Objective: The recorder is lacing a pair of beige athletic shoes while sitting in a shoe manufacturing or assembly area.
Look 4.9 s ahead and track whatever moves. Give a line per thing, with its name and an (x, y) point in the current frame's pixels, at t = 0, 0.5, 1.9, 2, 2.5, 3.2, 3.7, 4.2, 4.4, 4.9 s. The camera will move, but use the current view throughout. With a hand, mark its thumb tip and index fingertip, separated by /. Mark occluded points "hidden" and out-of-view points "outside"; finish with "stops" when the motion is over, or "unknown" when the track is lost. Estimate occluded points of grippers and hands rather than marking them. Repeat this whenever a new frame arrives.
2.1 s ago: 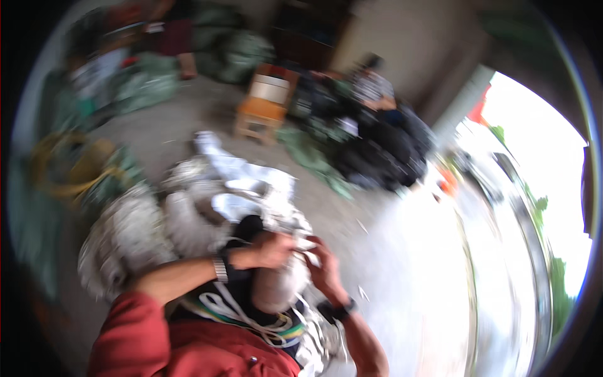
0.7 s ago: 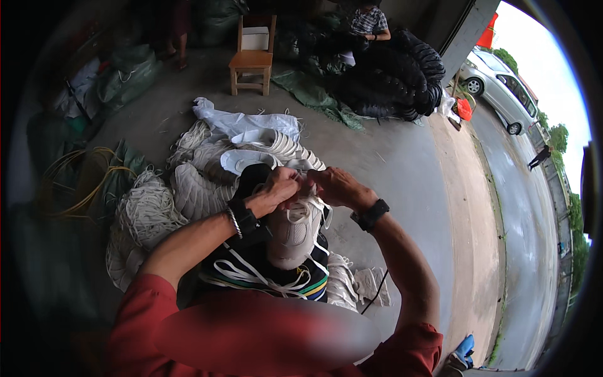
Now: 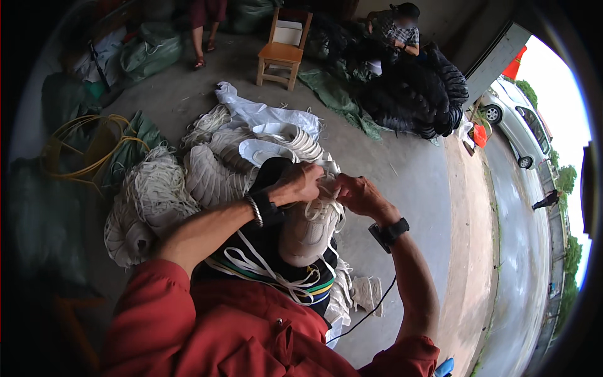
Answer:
white flat shoelace: (322, 203) (278, 169) (294, 190) (296, 191) (298, 190) (293, 188) (318, 189) (317, 194) stops
left hand: (317, 182)/(314, 182) (235, 152)/(235, 158) (263, 190)/(262, 192) (262, 190)/(261, 191) (257, 188)/(255, 193) (251, 187)/(250, 190) (229, 159)/(237, 157) (180, 154)/(181, 151) (182, 149)/(187, 146) (272, 184)/(274, 182)
right hand: (339, 195)/(337, 188) (281, 200)/(275, 184) (333, 179)/(334, 179) (333, 178)/(334, 178) (326, 177)/(329, 176) (321, 178)/(325, 176) (386, 169)/(377, 170) (436, 187)/(431, 185) (445, 185)/(441, 185) (383, 191)/(375, 195)

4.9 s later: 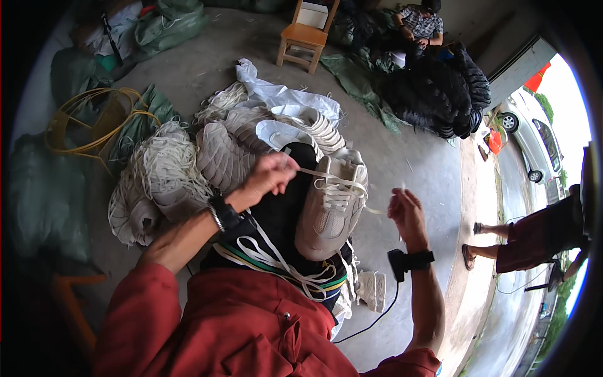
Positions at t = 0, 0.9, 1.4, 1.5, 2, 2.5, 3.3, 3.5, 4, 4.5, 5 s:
left hand: (290, 171)/(292, 168) (316, 176)/(319, 169) (306, 177)/(307, 176) (308, 175)/(309, 174) (309, 178)/(307, 178) (271, 148)/(269, 153) (184, 129)/(184, 129) (196, 144)/(197, 142) (318, 175)/(316, 178) (316, 171)/(314, 170) (317, 167)/(314, 168)
right hand: (404, 189)/(395, 192) (482, 207)/(480, 203) (366, 188)/(364, 193) (361, 192)/(362, 198) (366, 195)/(367, 196) (370, 186)/(361, 186) (487, 227)/(481, 223) (473, 237)/(469, 232) (454, 252)/(450, 248) (399, 215)/(396, 214) (360, 183)/(360, 178)

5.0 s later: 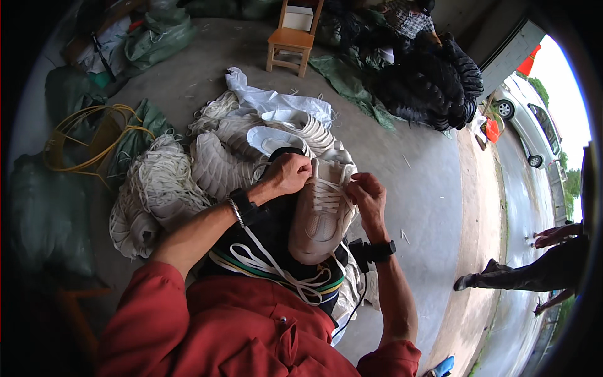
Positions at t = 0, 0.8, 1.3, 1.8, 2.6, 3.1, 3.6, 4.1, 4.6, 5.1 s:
white flat shoelace: (328, 193) (331, 193) (331, 195) (339, 197) (334, 196) (297, 173) (329, 185) (324, 183) (330, 184) (332, 188)
left hand: (307, 171)/(305, 172) (306, 176)/(315, 169) (312, 176)/(315, 169) (335, 183)/(337, 179) (331, 172)/(332, 168) (284, 142)/(282, 146) (286, 140)/(296, 142) (207, 138)/(209, 141) (298, 152)/(298, 152) (310, 170)/(308, 172)
right hand: (352, 184)/(351, 179) (359, 183)/(354, 176) (356, 184)/(356, 181) (351, 183)/(353, 182) (354, 187)/(354, 184) (323, 174)/(317, 163) (376, 154)/(365, 158) (366, 155)/(355, 161) (432, 172)/(430, 172) (434, 186)/(431, 185)

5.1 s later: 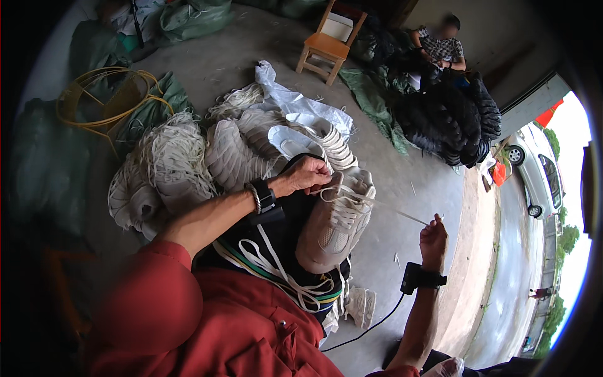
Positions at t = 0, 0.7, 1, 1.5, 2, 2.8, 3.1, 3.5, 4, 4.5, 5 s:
beige athletic shoe: (336, 221) (324, 223) (324, 223) (333, 233) (324, 226) (320, 215) (337, 230) stops
white flat shoelace: (347, 201) (327, 207) (324, 192) (336, 201) (326, 195) (324, 190) (349, 208) (353, 214) (350, 209) stops
left hand: (331, 180)/(328, 181) (317, 177)/(313, 182) (323, 175)/(321, 177) (341, 189)/(338, 188) (329, 181)/(336, 177) (312, 170)/(324, 169) (353, 193)/(358, 187) (361, 205)/(358, 204) (356, 187)/(352, 191) (361, 191)/(360, 196) (361, 194)/(364, 196)
right hand: (441, 218)/(438, 216) (339, 178)/(341, 179) (337, 178)/(341, 181) (348, 191)/(350, 193) (334, 177)/(337, 185) (345, 181)/(348, 181) (364, 198)/(363, 193) (394, 194)/(387, 195) (380, 210)/(373, 213) (371, 207)/(368, 209) (370, 201)/(372, 202)

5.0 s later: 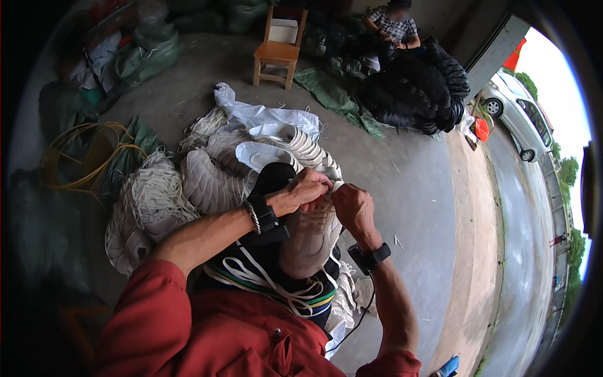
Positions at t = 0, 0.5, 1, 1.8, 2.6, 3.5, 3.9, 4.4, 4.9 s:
left hand: (327, 190)/(333, 191) (322, 175)/(324, 177) (299, 159)/(297, 158) (250, 163)/(258, 163) (279, 185)/(280, 192) (285, 182)/(285, 189) (295, 184)/(291, 191) (281, 185)/(281, 191) (291, 192)/(291, 198)
right hand: (339, 194)/(342, 194) (335, 196)/(337, 189) (339, 194)/(339, 187) (348, 206)/(344, 216) (342, 204)/(338, 209) (358, 191)/(350, 203) (344, 194)/(342, 205) (352, 196)/(350, 208) (348, 200)/(344, 210)

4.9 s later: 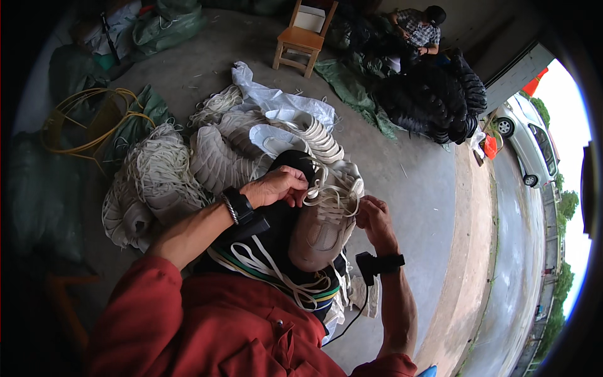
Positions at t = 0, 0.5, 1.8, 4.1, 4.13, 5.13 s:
beige athletic shoe: (327, 218) (331, 221) (424, 221) hidden hidden hidden
white flat shoelace: (332, 196) (341, 200) (451, 218) hidden hidden hidden
beige athletic shoe: hidden hidden (277, 142) (332, 218) (330, 218) (321, 211)
white flat shoelace: hidden hidden (306, 198) (343, 226) (343, 226) (321, 280)
left hand: (307, 182)/(307, 189) (303, 183)/(304, 189) (258, 115)/(284, 117) (306, 263)/(303, 245) (305, 260)/(304, 244) (319, 281)/(319, 275)
right hand: (363, 198)/(357, 207) (366, 180)/(359, 179) (430, 218)/(418, 205) (361, 185)/(366, 169) (360, 184)/(366, 169) (335, 175)/(343, 160)

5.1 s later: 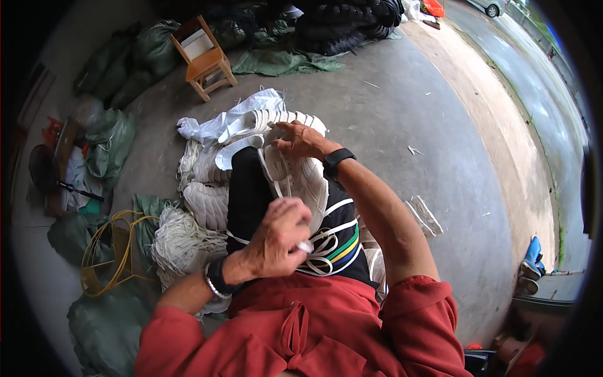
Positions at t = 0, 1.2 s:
white flat shoelace: (303, 245) (277, 185)
left hand: (304, 247)/(295, 242) (250, 194)/(244, 178)
right hand: (275, 144)/(277, 125) (340, 159)/(329, 160)

